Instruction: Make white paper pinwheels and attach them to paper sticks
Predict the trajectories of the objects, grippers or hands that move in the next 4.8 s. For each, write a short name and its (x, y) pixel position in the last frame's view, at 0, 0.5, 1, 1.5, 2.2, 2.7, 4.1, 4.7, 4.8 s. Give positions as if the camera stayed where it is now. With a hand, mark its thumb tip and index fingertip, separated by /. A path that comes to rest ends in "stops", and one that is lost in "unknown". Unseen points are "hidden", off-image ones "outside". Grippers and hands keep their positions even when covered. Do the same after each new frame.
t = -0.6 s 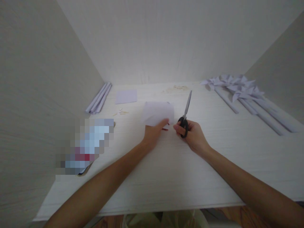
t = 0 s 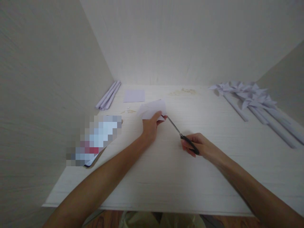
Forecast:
right hand: (179, 141)/(186, 151) (179, 142)/(185, 150) (179, 141)/(186, 151) (179, 141)/(188, 151) (179, 139)/(186, 152) (174, 140)/(182, 152) (171, 141)/(181, 151) (178, 135)/(184, 149) (178, 135)/(184, 149)

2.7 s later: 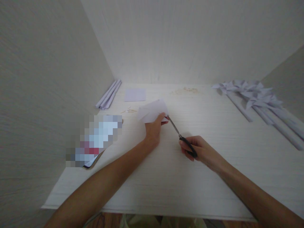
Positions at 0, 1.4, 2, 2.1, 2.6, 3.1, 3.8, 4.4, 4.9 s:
white paper square with diagonal cuts: (153, 111) (152, 112) (153, 111) (154, 112) (155, 111) (155, 111) (171, 119) stops
black-handled scissors: (181, 137) (180, 137) (185, 133) (185, 133) (185, 132) (185, 132) (194, 124) stops
left hand: (164, 112)/(163, 113) (163, 113)/(162, 113) (165, 113)/(164, 113) (166, 113)/(164, 113) (167, 114)/(165, 113) (168, 114)/(166, 113) (181, 126)/(180, 125) stops
right hand: (176, 142)/(185, 153) (174, 142)/(184, 153) (181, 136)/(186, 150) (181, 136)/(186, 150) (181, 136)/(185, 148) (181, 136)/(184, 149) (182, 132)/(183, 134) stops

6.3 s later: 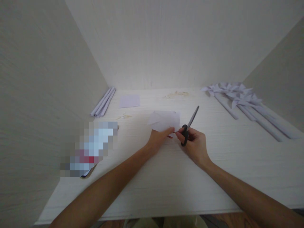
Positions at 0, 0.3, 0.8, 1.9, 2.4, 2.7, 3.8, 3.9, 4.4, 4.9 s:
black-handled scissors: (189, 127) (189, 125) (194, 110) (168, 94) stops
left hand: (174, 127)/(173, 126) (175, 128)/(173, 127) (171, 124)/(171, 123) (172, 126)/(171, 122) (172, 127)/(170, 121) (172, 126)/(171, 122) (175, 127)/(173, 132) (175, 128)/(173, 132) (174, 127)/(171, 128) (174, 128)/(171, 127)
right hand: (177, 133)/(177, 135) (177, 132)/(178, 134) (185, 121)/(183, 119) (171, 96)/(172, 95) (171, 96)/(172, 95) (172, 91)/(172, 91) (179, 131)/(177, 138) (178, 132)/(177, 138) (176, 135)/(177, 137) (176, 135)/(177, 138)

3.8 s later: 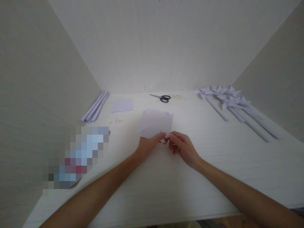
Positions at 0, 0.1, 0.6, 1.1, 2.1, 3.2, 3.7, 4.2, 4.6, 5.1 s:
left hand: (164, 132)/(163, 136) (165, 133)/(163, 137) (164, 132)/(161, 132) (164, 132)/(162, 132) (162, 130)/(161, 132) (162, 131)/(160, 129) (163, 131)/(160, 130) (163, 131)/(160, 132) stops

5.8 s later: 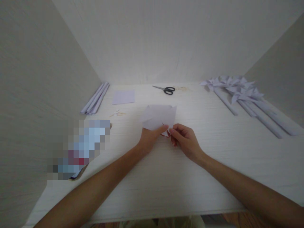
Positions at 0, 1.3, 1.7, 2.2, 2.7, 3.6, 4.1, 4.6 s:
white paper square with diagonal cuts: (160, 118) (166, 117) (166, 120) (162, 117) (162, 117) (165, 118) (167, 117) (170, 119)
left hand: (168, 125)/(166, 127) (159, 120)/(159, 118) (169, 128)/(167, 119) (166, 124)/(163, 120) (164, 123)/(162, 117) (167, 125)/(163, 117) (170, 126)/(166, 117) (159, 116)/(158, 116)
right hand: (169, 129)/(171, 135) (172, 126)/(175, 127) (181, 119)/(183, 119) (165, 137)/(169, 138) (166, 136)/(167, 136) (165, 135)/(166, 135) (164, 135)/(167, 137) (166, 135)/(172, 139)

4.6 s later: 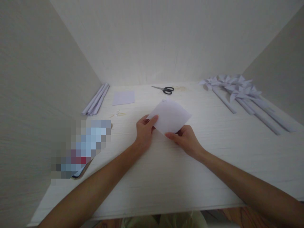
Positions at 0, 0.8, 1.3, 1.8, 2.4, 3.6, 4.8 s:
white paper square with diagonal cuts: (169, 117) (165, 118) (159, 115) (159, 116) (163, 116) (165, 114) (159, 113)
left hand: (158, 115)/(157, 115) (169, 127)/(166, 118) (165, 123)/(163, 118) (165, 122)/(162, 116) (168, 124)/(166, 118) (162, 120)/(161, 120) (165, 121)/(162, 114)
right hand: (166, 133)/(171, 137) (178, 119)/(183, 123) (165, 131)/(167, 133) (166, 134)/(168, 135) (165, 132)/(168, 133) (178, 117)/(181, 122) (165, 134)/(167, 135)

